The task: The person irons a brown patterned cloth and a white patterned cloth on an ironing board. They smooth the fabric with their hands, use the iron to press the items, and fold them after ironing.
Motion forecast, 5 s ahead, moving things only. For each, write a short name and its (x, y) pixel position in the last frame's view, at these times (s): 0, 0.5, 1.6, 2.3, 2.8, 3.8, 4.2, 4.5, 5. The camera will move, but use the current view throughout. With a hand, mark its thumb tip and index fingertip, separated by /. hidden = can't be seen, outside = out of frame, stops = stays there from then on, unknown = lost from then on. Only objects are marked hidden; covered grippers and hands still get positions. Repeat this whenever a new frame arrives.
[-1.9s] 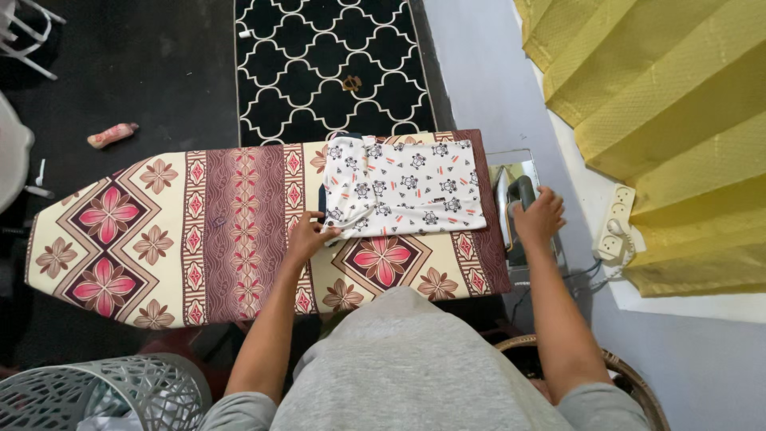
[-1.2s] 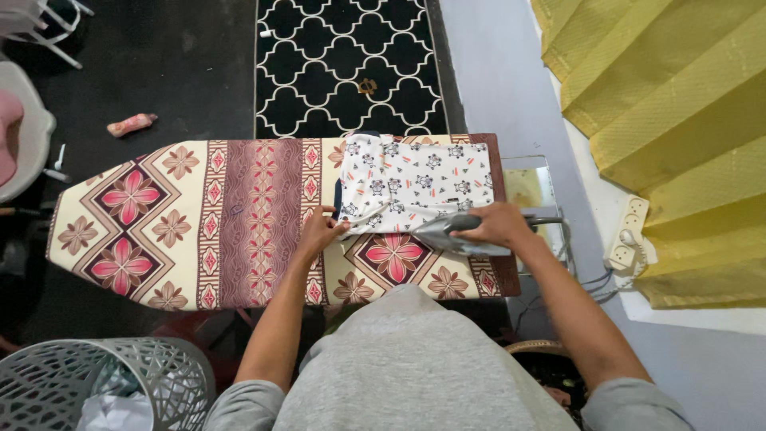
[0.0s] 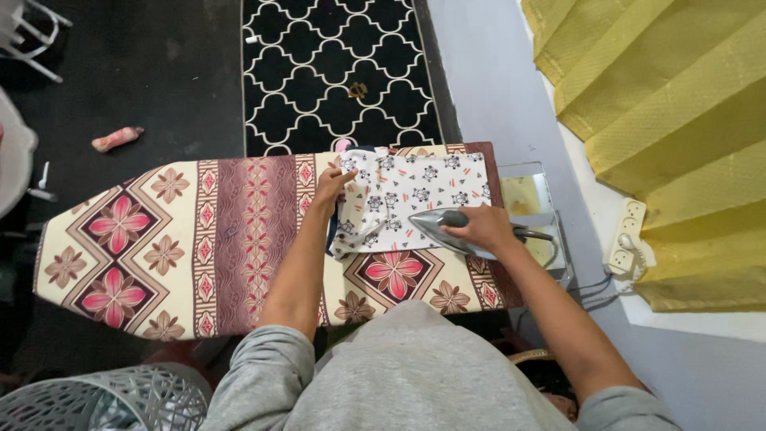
white patterned baby shirt with navy trim: (410, 200) (403, 195) (409, 202) (405, 202) (403, 199) (400, 203) (397, 203) (393, 202) (393, 222)
grey clothes iron: (460, 232) (509, 226) (520, 223) (524, 231) stops
left hand: (357, 172)/(350, 178) (412, 230)/(424, 213) (351, 239)/(350, 231) (342, 239)/(346, 237) (347, 243)/(354, 235) (322, 193)/(318, 186) (339, 188)/(334, 190) (334, 194)/(330, 192) (329, 198)/(327, 192)
right hand: (443, 231)/(461, 218) (500, 211)/(519, 211) (514, 206)/(531, 210) (427, 209)/(429, 192) (391, 198)/(398, 197) (380, 156)/(396, 141) (373, 147)/(381, 159) (368, 147)/(370, 153) (411, 246)/(396, 243)

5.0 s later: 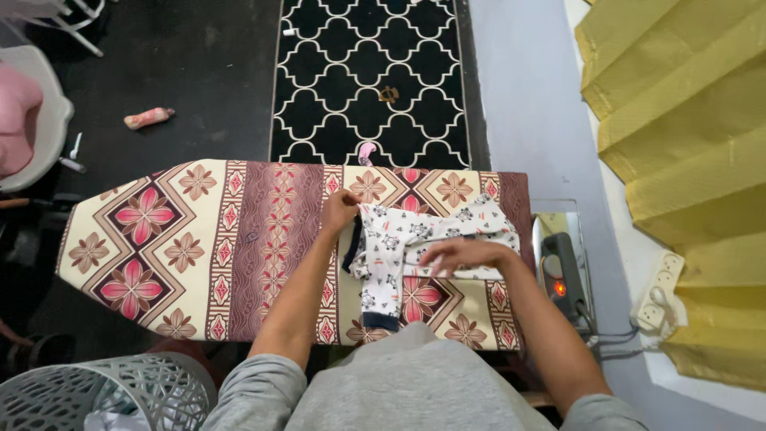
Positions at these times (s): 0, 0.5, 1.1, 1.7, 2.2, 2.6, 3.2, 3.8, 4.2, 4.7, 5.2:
white patterned baby shirt with navy trim: (421, 239) (423, 239) (428, 239) (430, 236) (421, 241) (421, 241) (421, 241) (415, 249) (415, 242) (434, 231) (434, 232)
grey clothes iron: (558, 271) (558, 271) (558, 271) (554, 254) (560, 237) (472, 227) (414, 215) (401, 216) (427, 215) (514, 231) (544, 237)
left hand: (358, 207)/(357, 201) (357, 197)/(346, 199) (364, 210)/(369, 202) (391, 211)/(392, 197) (470, 255)/(480, 232) (385, 221)/(389, 204) (361, 233)/(343, 204) (375, 320)/(385, 284) (363, 292)/(379, 281) (407, 237)/(405, 236) (442, 227)/(443, 214)
right hand: (440, 270)/(424, 264) (485, 198)/(482, 195) (507, 217)/(512, 210) (551, 239)/(576, 227) (561, 227)/(580, 224) (464, 214)/(480, 200) (394, 208)/(403, 187) (379, 210)/(391, 194) (409, 211)/(418, 193) (498, 220)/(518, 214) (533, 215)/(557, 220)

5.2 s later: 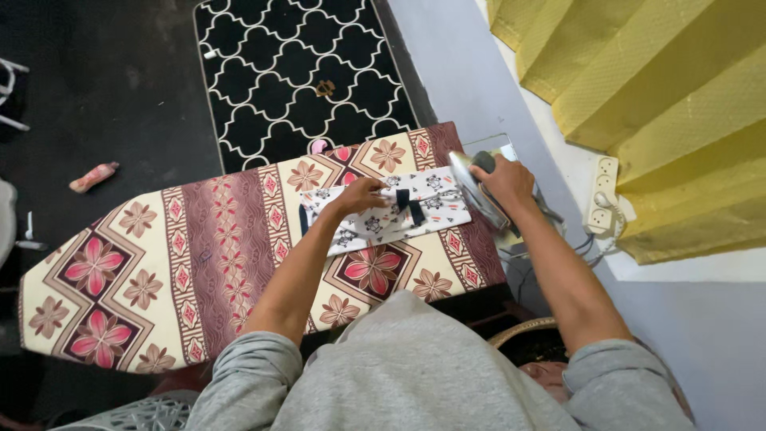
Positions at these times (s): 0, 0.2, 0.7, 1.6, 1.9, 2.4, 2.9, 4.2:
grey clothes iron: (483, 188) (494, 188) (496, 199) (501, 200) (501, 200) (501, 200) (501, 200) (495, 181)
left hand: (390, 204)/(390, 192) (388, 190)/(389, 190) (377, 181)/(372, 170) (356, 220)/(352, 208) (357, 218)/(345, 197) (389, 217)/(390, 190) (419, 182)/(418, 176) (354, 216)/(336, 199)
right hand: (470, 170)/(495, 169) (488, 172)/(509, 171) (486, 180)/(506, 176) (399, 176)/(406, 174) (399, 198)/(394, 175) (432, 196)/(469, 177) (429, 182)/(428, 164) (494, 175)/(514, 164)

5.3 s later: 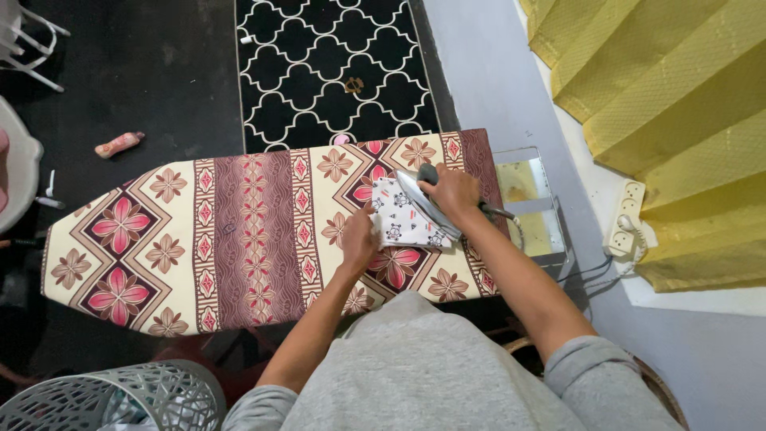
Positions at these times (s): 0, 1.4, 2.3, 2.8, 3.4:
white patterned baby shirt with navy trim: (407, 217) (406, 192) (397, 203) (397, 203) (403, 200)
grey clothes iron: (431, 201) (515, 194) (425, 188) (434, 207) (513, 208)
left hand: (376, 226)/(370, 208) (383, 213)/(383, 205) (390, 243)/(359, 198) (390, 249)/(356, 195) (408, 224)/(382, 187)
right hand: (417, 184)/(440, 176) (511, 173)/(537, 181) (413, 167)/(430, 161) (427, 200)/(446, 195) (515, 197)/(536, 192)

